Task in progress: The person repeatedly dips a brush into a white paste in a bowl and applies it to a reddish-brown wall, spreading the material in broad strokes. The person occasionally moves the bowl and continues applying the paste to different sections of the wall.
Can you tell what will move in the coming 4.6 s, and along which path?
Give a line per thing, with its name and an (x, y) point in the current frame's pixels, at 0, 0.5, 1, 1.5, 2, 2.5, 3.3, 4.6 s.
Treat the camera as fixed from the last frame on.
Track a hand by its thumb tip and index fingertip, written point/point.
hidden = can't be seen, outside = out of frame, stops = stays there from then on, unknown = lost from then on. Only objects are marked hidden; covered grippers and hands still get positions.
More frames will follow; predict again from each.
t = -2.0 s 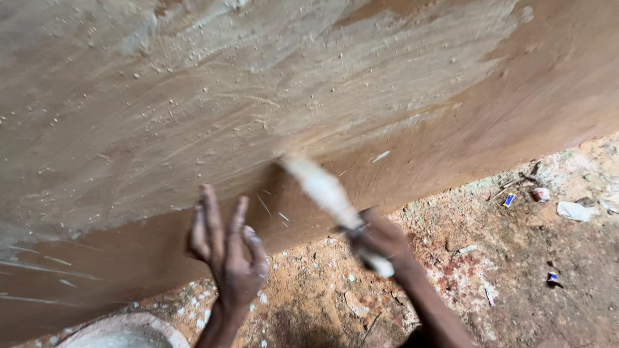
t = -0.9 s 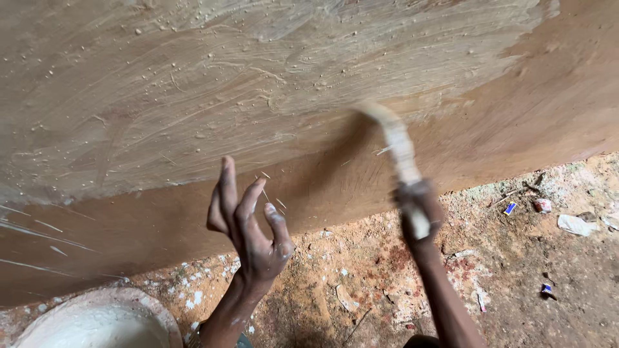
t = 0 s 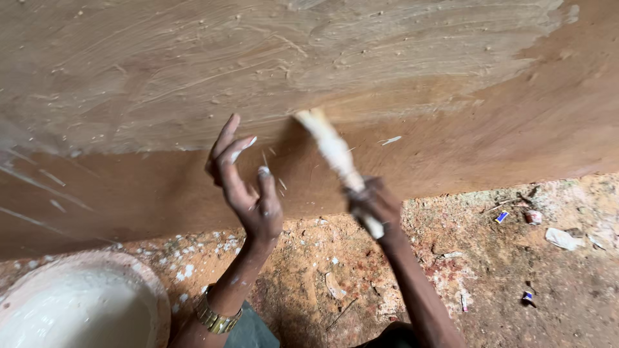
paste-covered paintbrush: (341, 164) (384, 170) (175, 306) (148, 318) (242, 261) (479, 71) (462, 37) (442, 62)
left hand: (261, 161)/(251, 139) (213, 215)/(208, 193) outside outside (114, 333)/(75, 320) (262, 93)/(243, 50) (313, 43)/outside (296, 57)/outside
right hand: (351, 198)/(347, 194) (387, 195)/(386, 191) (205, 322)/(194, 312) (166, 329)/(153, 319) (257, 243)/(255, 252) (544, 100)/(514, 106) (447, 86)/(443, 89) (426, 97)/(428, 89)

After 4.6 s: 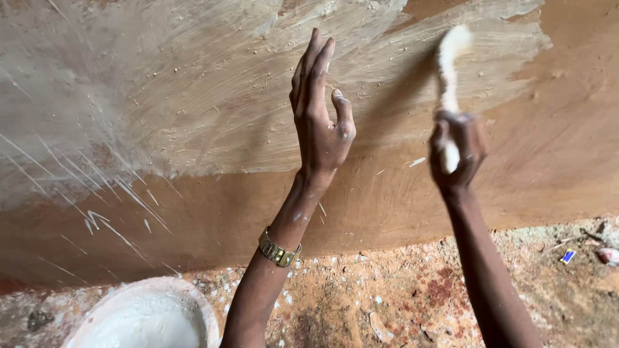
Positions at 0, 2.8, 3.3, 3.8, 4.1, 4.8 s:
paste-covered paintbrush: (448, 92) hidden hidden (394, 138) (337, 175) outside

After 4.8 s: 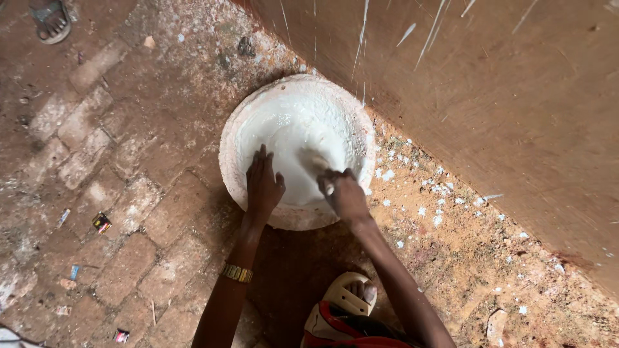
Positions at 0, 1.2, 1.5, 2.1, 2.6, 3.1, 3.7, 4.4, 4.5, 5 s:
paste-covered paintbrush: (318, 166) (570, 186) outside hidden hidden hidden hidden hidden hidden hidden
left hand: (279, 171)/(272, 149) (357, 132)/(367, 102) unknown
right hand: (325, 183)/(320, 178) outside/(610, 205) outside unknown

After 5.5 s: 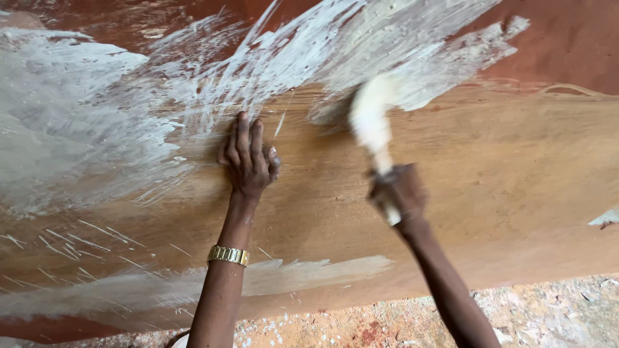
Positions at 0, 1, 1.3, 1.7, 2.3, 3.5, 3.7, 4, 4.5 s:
paste-covered paintbrush: (376, 143) (366, 172) (437, 160) (443, 151) (448, 165) (504, 154) (454, 163) (358, 189) (578, 122)
left hand: (270, 148)/(257, 121) (265, 147)/(254, 121) (262, 147)/(252, 120) (261, 150)/(250, 121) (254, 156)/(247, 123) (261, 149)/(254, 122) (260, 147)/(252, 121) (259, 146)/(251, 121) (264, 151)/(255, 123)
right hand: (376, 174)/(375, 171) (382, 202)/(380, 195) (428, 192)/(432, 193) (435, 185)/(434, 183) (444, 187)/(442, 188) (492, 181)/(490, 178) (441, 189)/(440, 186) (367, 218)/(368, 213) (564, 153)/(558, 151)

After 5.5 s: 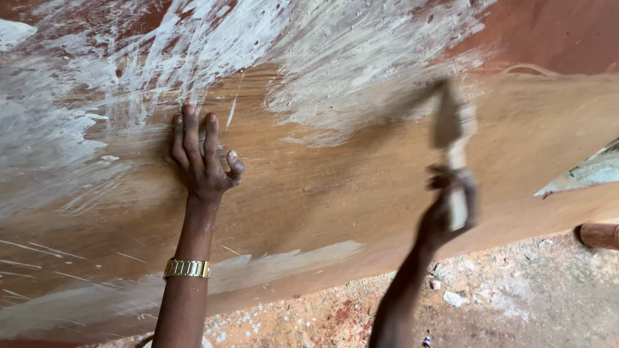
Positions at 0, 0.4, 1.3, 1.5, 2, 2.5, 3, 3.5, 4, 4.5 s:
paste-covered paintbrush: (454, 145) (331, 183) (260, 195) (271, 190) (320, 151) (315, 152) (270, 151) (373, 144) (245, 173) (383, 124)
left hand: (229, 151)/(210, 116) (227, 150)/(212, 116) (174, 180)/(182, 161) (163, 217)/(173, 182) (194, 200)/(149, 152) (164, 154)/(127, 107) (136, 182)/(128, 137) (185, 183)/(188, 145) (178, 176)/(118, 131) (181, 181)/(125, 142)
right hand: (451, 179)/(447, 173) (349, 215)/(349, 205) (273, 236)/(272, 231) (283, 230)/(283, 227) (311, 195)/(307, 193) (313, 191)/(309, 188) (268, 195)/(264, 191) (366, 182)/(361, 179) (267, 209)/(262, 207) (377, 170)/(373, 162)

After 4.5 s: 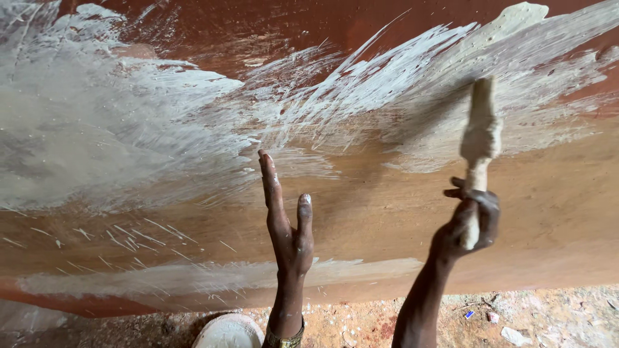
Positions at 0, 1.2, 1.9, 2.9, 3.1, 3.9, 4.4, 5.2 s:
paste-covered paintbrush: (479, 157) (365, 216) (372, 275) outside outside outside outside outside
left hand: (305, 194)/(265, 159) (293, 227)/(290, 194) (273, 305)/(263, 282) outside outside outside outside outside
right hand: (469, 200)/(464, 190) (366, 248)/(364, 243) (381, 299)/(376, 296) outside outside outside outside outside

